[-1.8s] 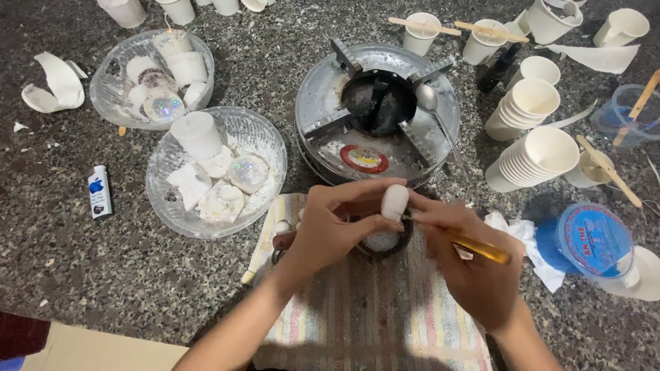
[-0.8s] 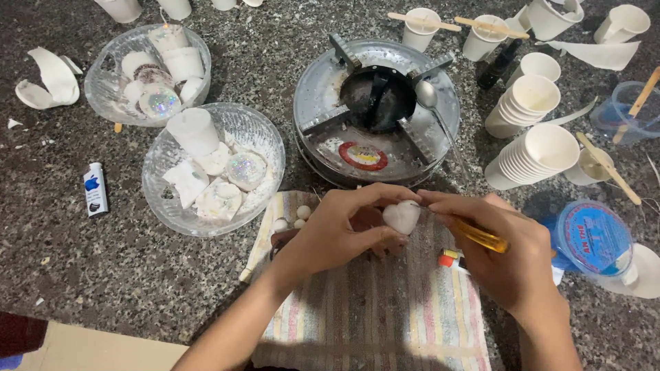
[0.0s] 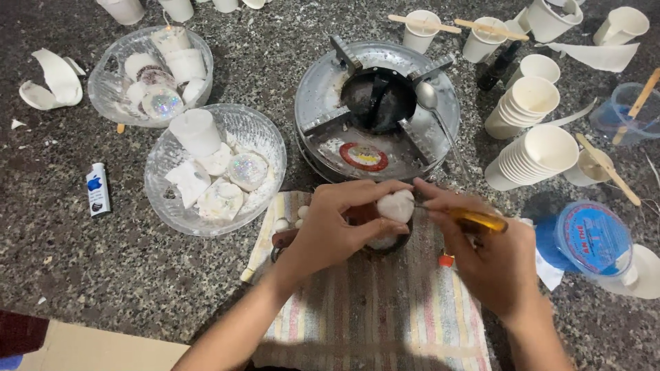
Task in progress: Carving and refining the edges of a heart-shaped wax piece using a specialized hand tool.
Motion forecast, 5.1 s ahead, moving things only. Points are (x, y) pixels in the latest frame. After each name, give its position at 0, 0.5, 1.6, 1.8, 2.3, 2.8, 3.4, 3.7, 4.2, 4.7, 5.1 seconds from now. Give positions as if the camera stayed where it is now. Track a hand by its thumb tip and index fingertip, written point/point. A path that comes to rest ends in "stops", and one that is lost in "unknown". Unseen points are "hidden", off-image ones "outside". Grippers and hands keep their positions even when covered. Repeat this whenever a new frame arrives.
amber-handled scissors: (462, 216) (453, 230) (449, 231) (452, 221) (468, 219) (457, 235) (450, 239) (469, 216) (473, 226) (463, 223) (451, 242)
right hand: (437, 214)/(429, 207) (425, 225)/(415, 215) (430, 222)/(420, 216) (431, 217)/(423, 207) (441, 216)/(429, 214) (430, 230)/(412, 220) (428, 234)/(420, 223) (441, 211)/(437, 210) (435, 224)/(433, 222) (432, 216)/(431, 214) (426, 227)/(423, 221)

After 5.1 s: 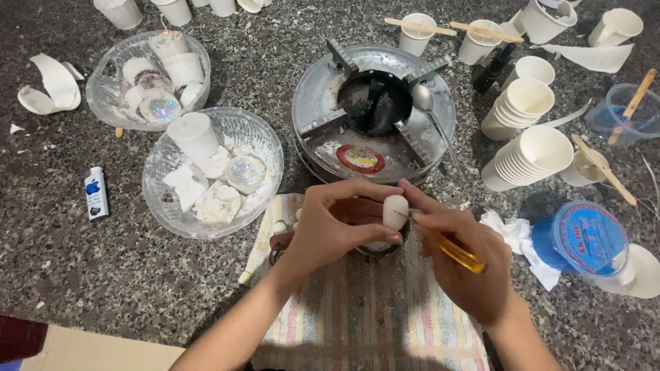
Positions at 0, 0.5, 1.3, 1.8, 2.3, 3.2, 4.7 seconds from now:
amber-handled scissors: (445, 243) (466, 227) (443, 220) (445, 226) (432, 239) (444, 242) (467, 216)
left hand: (398, 236)/(400, 198) (396, 236)/(395, 198) (397, 235)/(358, 192) (397, 229)/(355, 194) (393, 226)/(351, 203) (397, 229)/(346, 197) (399, 220)/(354, 203)
right hand: (422, 228)/(418, 223) (435, 223)/(433, 224) (429, 224)/(409, 209) (424, 230)/(404, 218) (447, 249)/(412, 223) (426, 230)/(411, 229) (438, 211)/(429, 215)

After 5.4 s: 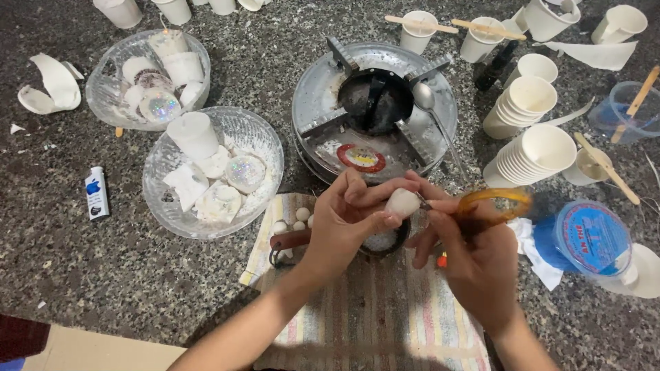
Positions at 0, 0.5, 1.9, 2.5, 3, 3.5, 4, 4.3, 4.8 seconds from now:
white wax heart: (402, 203) (397, 198) (406, 203) (399, 196) (402, 199) (397, 195) (394, 208) (391, 211) (389, 206)
amber-handled scissors: (466, 211) (426, 248) (463, 213) (439, 230) (456, 221) (430, 242) (453, 209) (445, 209) (436, 230)
right hand: (436, 214)/(430, 216) (411, 230)/(409, 228) (433, 207)/(440, 220) (431, 218)/(421, 213) (441, 208)/(437, 211) (416, 228)/(415, 219) (442, 214)/(432, 239) (427, 214)/(426, 211) (424, 224)/(421, 212)

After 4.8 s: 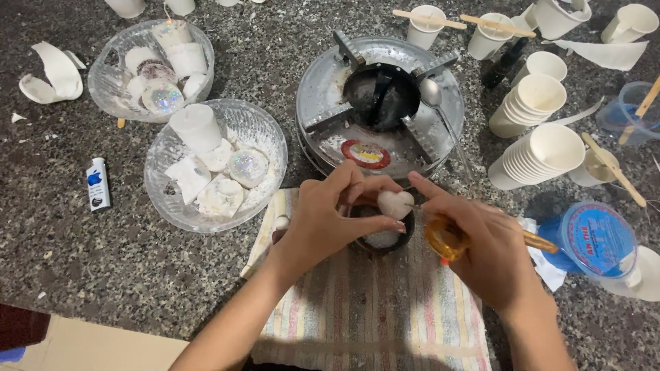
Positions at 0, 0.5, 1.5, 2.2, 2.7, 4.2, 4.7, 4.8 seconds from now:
white wax heart: (395, 204) (390, 195) (393, 199) (395, 197) (402, 200) (399, 188) (396, 184) (395, 184)
amber-handled scissors: (441, 230) (436, 238) (455, 232) (478, 219) (480, 208) (484, 210) (478, 218) (475, 221)
left hand: (399, 224)/(347, 204) (400, 216)/(341, 204) (403, 223)/(351, 196) (404, 218)/(378, 175) (401, 216)/(378, 183) (396, 205)/(401, 172) (401, 204)/(410, 164) (399, 201)/(413, 161)
right hand: (429, 223)/(427, 211) (418, 223)/(418, 214) (431, 222)/(430, 219) (449, 211)/(448, 209) (449, 207)/(447, 202) (455, 211)/(451, 208) (443, 215)/(442, 215) (439, 221)/(439, 218)

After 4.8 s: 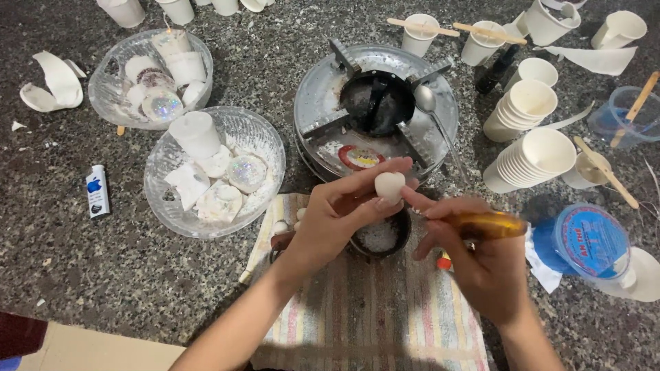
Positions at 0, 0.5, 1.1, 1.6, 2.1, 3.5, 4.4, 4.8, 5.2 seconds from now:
white wax heart: (390, 187) (389, 188) (394, 194) (403, 208) (403, 208) (402, 207) (399, 205) stops
amber-handled scissors: (468, 223) (471, 225) (472, 216) (477, 221) (464, 222) (468, 213) (463, 214) (459, 216) (452, 218)
left hand: (393, 204)/(407, 165) (386, 200)/(400, 169) (401, 222)/(402, 177) (406, 227)/(413, 188) (406, 222)/(405, 194) (408, 223)/(401, 196) (404, 221)/(399, 202) (401, 221)/(396, 197) (399, 217)/(399, 195)
right hand: (433, 223)/(433, 220) (439, 218)/(438, 216) (442, 211)/(438, 206) (443, 217)/(439, 214) (433, 215)/(431, 216) (431, 214)/(421, 213) (429, 215)/(423, 214) (424, 220)/(421, 216) (422, 224)/(415, 223)

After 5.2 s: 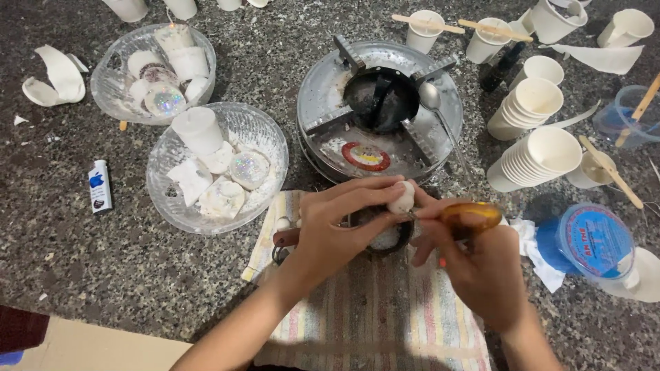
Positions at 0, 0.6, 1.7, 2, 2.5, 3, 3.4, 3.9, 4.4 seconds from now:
white wax heart: (402, 198) (403, 202) (403, 203) (405, 204) (403, 202) (401, 200) (403, 205) (409, 213) (408, 209)
amber-handled scissors: (455, 215) (465, 208) (465, 216) (471, 208) (466, 213) (471, 209) stops
left hand: (402, 213)/(402, 191) (413, 221)/(396, 196) (405, 214)/(403, 187) (407, 221)/(408, 185) (403, 218)/(396, 204) (404, 221)/(389, 203) (401, 226)/(397, 203) (407, 226)/(409, 207) (407, 223)/(406, 199)
right hand: (425, 221)/(418, 220) (433, 211)/(426, 206) (431, 214)/(426, 210) (441, 210)/(435, 205) (435, 214)/(431, 214) (443, 215)/(436, 214) (447, 210)/(440, 209) (444, 212)/(434, 207) (445, 213)/(432, 233)

